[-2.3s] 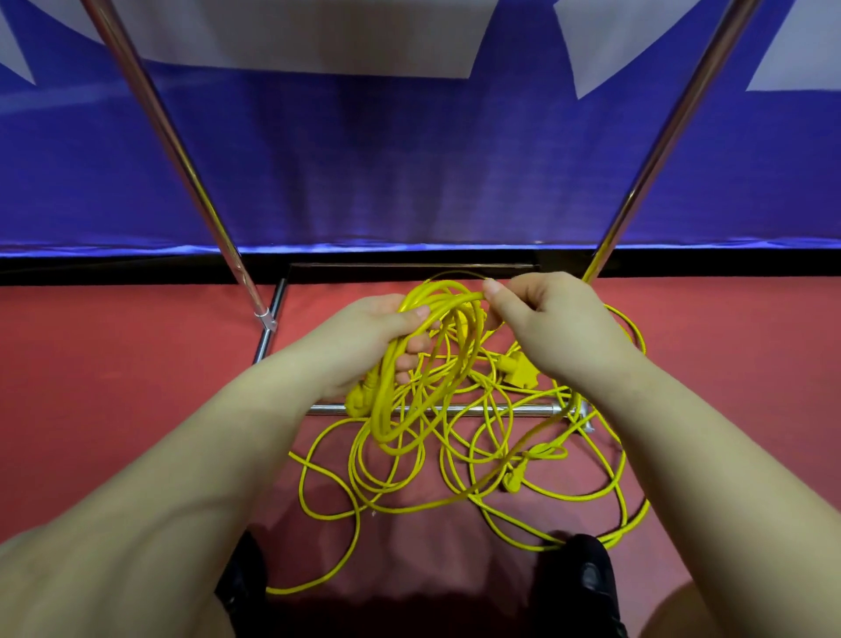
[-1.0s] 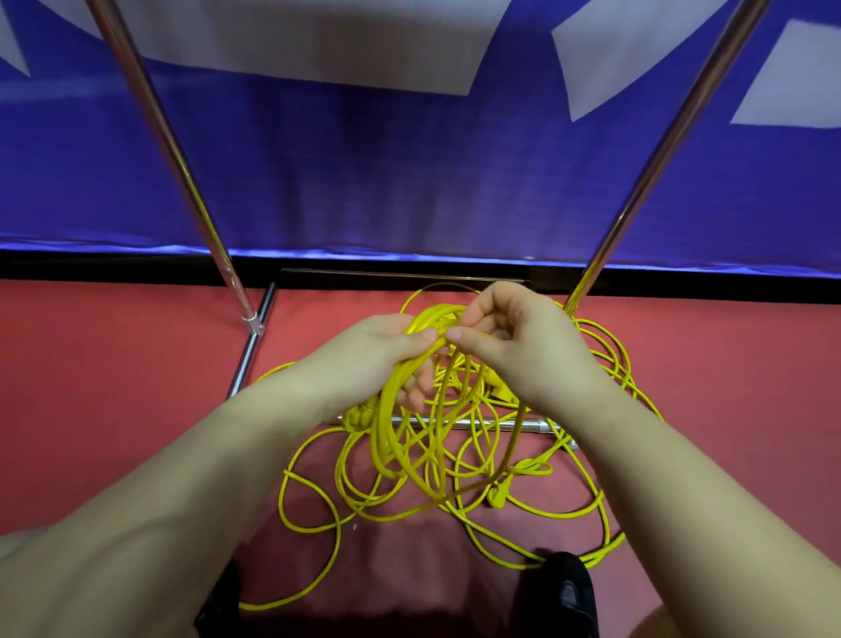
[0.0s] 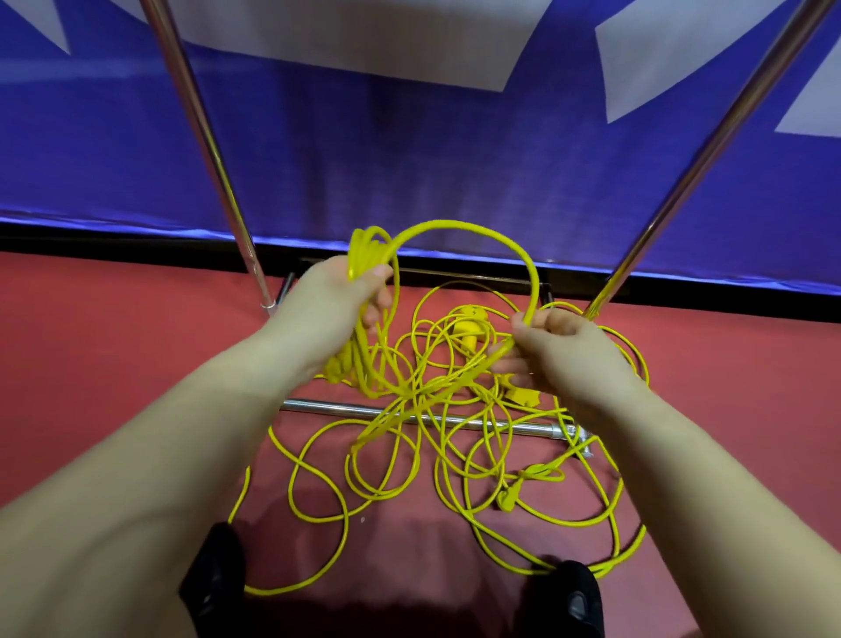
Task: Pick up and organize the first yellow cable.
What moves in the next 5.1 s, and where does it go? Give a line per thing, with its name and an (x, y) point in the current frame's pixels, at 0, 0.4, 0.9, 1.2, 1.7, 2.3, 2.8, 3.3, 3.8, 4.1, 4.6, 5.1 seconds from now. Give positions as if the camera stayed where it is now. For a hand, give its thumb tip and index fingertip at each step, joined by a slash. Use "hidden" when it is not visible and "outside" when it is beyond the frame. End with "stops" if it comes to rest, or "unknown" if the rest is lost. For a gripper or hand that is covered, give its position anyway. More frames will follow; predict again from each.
yellow extension cable: (371, 322) (432, 374) (416, 353) (391, 336) (341, 344) (416, 370) (430, 395) (418, 376) (371, 323) (424, 382) (423, 367) (388, 341)
left hand: (389, 263)/(392, 295) (456, 338)/(467, 347) (424, 288)/(441, 299) (389, 266)/(407, 274) (364, 282)/(374, 292) (440, 322)/(451, 328) (464, 342)/(472, 356) (439, 305)/(442, 320) (392, 275)/(392, 294) (435, 321)/(440, 349) (438, 306)/(442, 338) (401, 279)/(416, 293)
right hand: (506, 321)/(510, 331) (537, 294)/(523, 300) (419, 394)/(445, 398) (455, 352)/(476, 367) (515, 361)/(519, 362) (474, 343)/(478, 375) (470, 335)/(492, 373) (473, 383)/(499, 402) (499, 342)/(503, 348) (538, 291)/(531, 293) (507, 282)/(487, 313) (471, 352)/(470, 343)

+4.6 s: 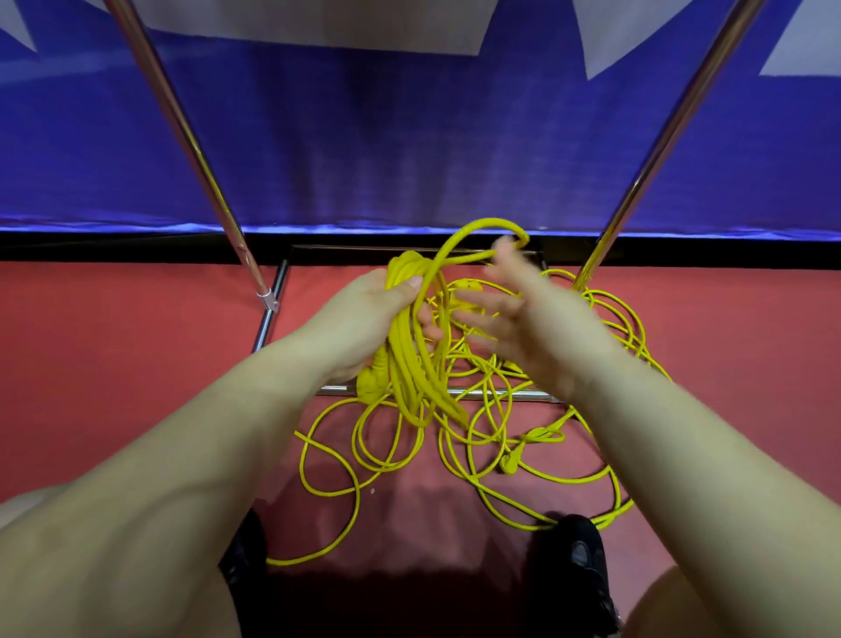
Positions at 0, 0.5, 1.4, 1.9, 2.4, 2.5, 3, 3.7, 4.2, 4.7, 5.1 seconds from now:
yellow extension cable: (410, 335) (375, 313) (383, 326) (379, 319) (399, 356) (400, 358) (388, 328) (409, 334) (387, 318) (346, 313) (406, 350)
left hand: (421, 275)/(426, 305) (384, 251)/(400, 264) (410, 280)/(418, 287) (388, 250)/(385, 262) (432, 296)/(435, 314) (435, 301)/(438, 317) (399, 259)/(403, 271) (436, 292)/(454, 291) (391, 255)/(400, 265) (363, 251)/(372, 255) (435, 299)/(443, 316)
right hand: (485, 245)/(469, 278) (456, 318)/(453, 308) (448, 319)/(477, 342) (483, 292)/(502, 299) (451, 319)/(461, 318) (445, 329)/(458, 328) (473, 387)/(484, 390) (510, 266)/(500, 273) (423, 385)/(432, 367) (506, 305)/(503, 306) (471, 285)/(472, 297)

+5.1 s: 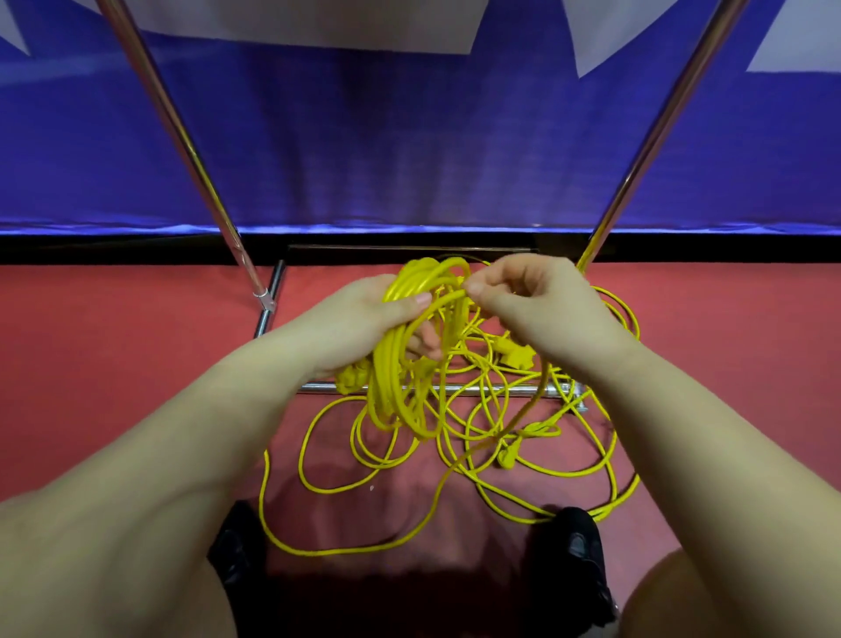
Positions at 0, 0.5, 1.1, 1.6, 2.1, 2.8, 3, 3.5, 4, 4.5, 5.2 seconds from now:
yellow extension cable: (402, 345) (406, 344) (373, 314) (394, 355) (367, 314) (409, 350) (410, 343) (389, 320) (306, 287) (345, 321) (400, 335)
left hand: (430, 294)/(438, 311) (431, 283)/(453, 290) (383, 247)/(389, 267) (429, 301)/(440, 312) (377, 245)/(378, 255) (436, 304)/(452, 298) (435, 300)/(441, 299) (402, 265)/(408, 267) (315, 236)/(320, 238) (372, 275)/(371, 284) (422, 284)/(426, 290)
right hand: (464, 280)/(466, 291) (480, 276)/(483, 279) (493, 278)/(499, 285) (448, 317)/(453, 319) (474, 379)/(480, 380) (512, 252)/(502, 263) (517, 226)/(488, 255) (406, 328)/(422, 332) (470, 320)/(479, 307) (469, 353)/(480, 357) (476, 267)/(483, 275)

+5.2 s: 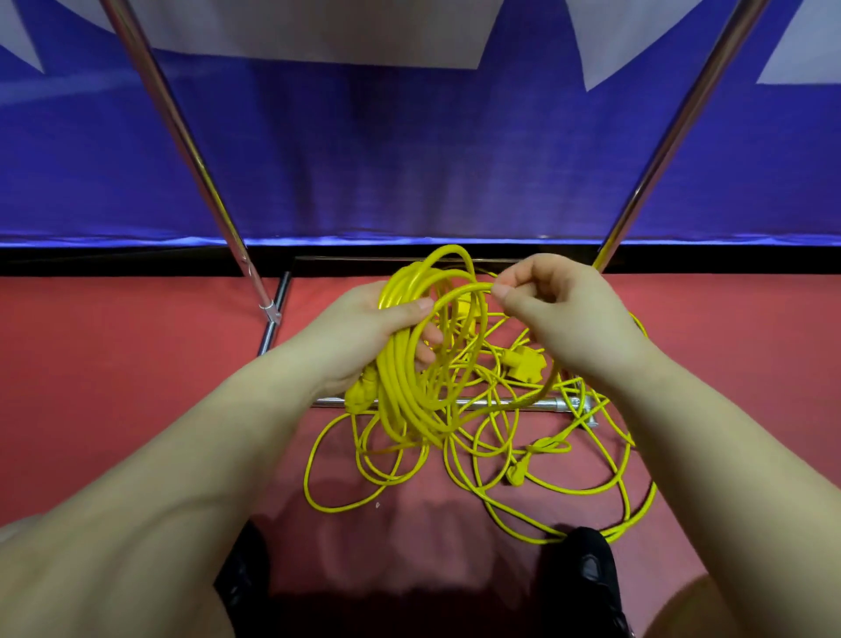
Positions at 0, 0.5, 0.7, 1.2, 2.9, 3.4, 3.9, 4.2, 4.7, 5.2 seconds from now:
yellow extension cable: (410, 353) (408, 350) (384, 334) (396, 364) (403, 377) (426, 385) (416, 348) (404, 335) (328, 321) (410, 356)
left hand: (432, 300)/(437, 307) (427, 298)/(425, 312) (396, 280)/(397, 293) (418, 309)/(427, 315) (432, 324)/(436, 332) unknown
right hand: (488, 283)/(495, 291) (482, 375)/(498, 380) (500, 285)/(509, 307) (501, 282)/(507, 291) (511, 264)/(509, 265) (521, 259)/(517, 276) (447, 304)/(465, 328) (411, 380)/(432, 385) (481, 356)/(476, 335) (470, 336)/(468, 342)

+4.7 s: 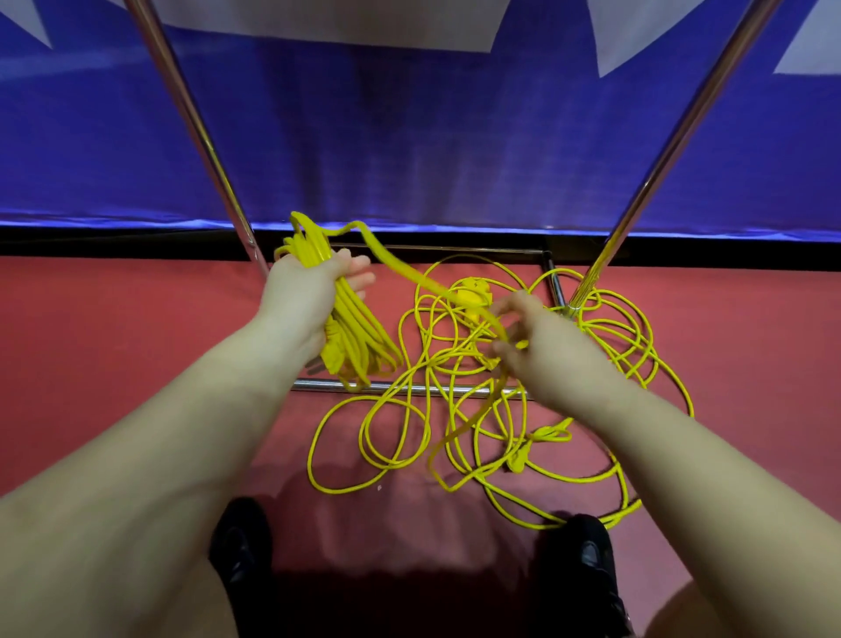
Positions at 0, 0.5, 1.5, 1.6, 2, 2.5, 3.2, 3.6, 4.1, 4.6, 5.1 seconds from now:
yellow extension cable: (336, 303) (417, 338) (432, 352) (434, 353) (434, 358) (407, 354) (407, 330) (382, 334) (425, 345) (412, 336) (399, 326)
left hand: (346, 251)/(352, 252) (447, 316)/(453, 311) (441, 296)/(462, 302) (443, 297)/(462, 304) (453, 317)/(453, 325) (432, 311)/(438, 316) (424, 289)/(422, 301) (409, 291)/(406, 294) (449, 321)/(454, 310) (428, 296)/(437, 297) (410, 281)/(420, 285)
right hand: (487, 341)/(483, 319) (477, 319)/(475, 326) (526, 263)/(531, 289) (509, 276)/(523, 305) (464, 349)/(479, 371) (487, 302)/(502, 310) (509, 400)/(516, 405) (505, 293)/(497, 308) (536, 263)/(519, 269) (422, 393)/(443, 370) (443, 367)/(472, 377)

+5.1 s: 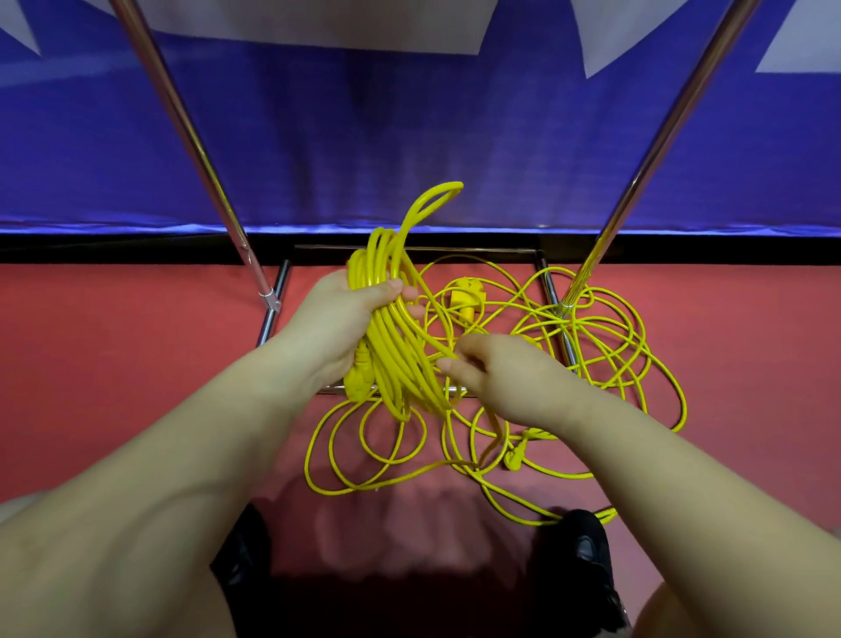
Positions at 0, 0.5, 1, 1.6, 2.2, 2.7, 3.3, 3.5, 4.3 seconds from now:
yellow extension cable: (392, 326) (331, 314) (408, 347) (424, 358) (404, 352) (418, 360) (407, 345) (384, 324) (421, 355)
left hand: (401, 282)/(411, 285) (342, 265)/(339, 265) (427, 315)/(430, 312) (447, 317)/(455, 320) (425, 305)/(430, 305) (447, 320)/(460, 315) (423, 294)/(424, 301) (390, 266)/(397, 271) (444, 314)/(455, 310)
right hand: (436, 366)/(464, 375) (488, 331)/(488, 332) (465, 305)/(465, 305) (460, 362)/(486, 363) (470, 318)/(477, 327) (449, 319)/(470, 311) (455, 377)/(476, 387) (459, 410)/(461, 405) (523, 246)/(508, 256)

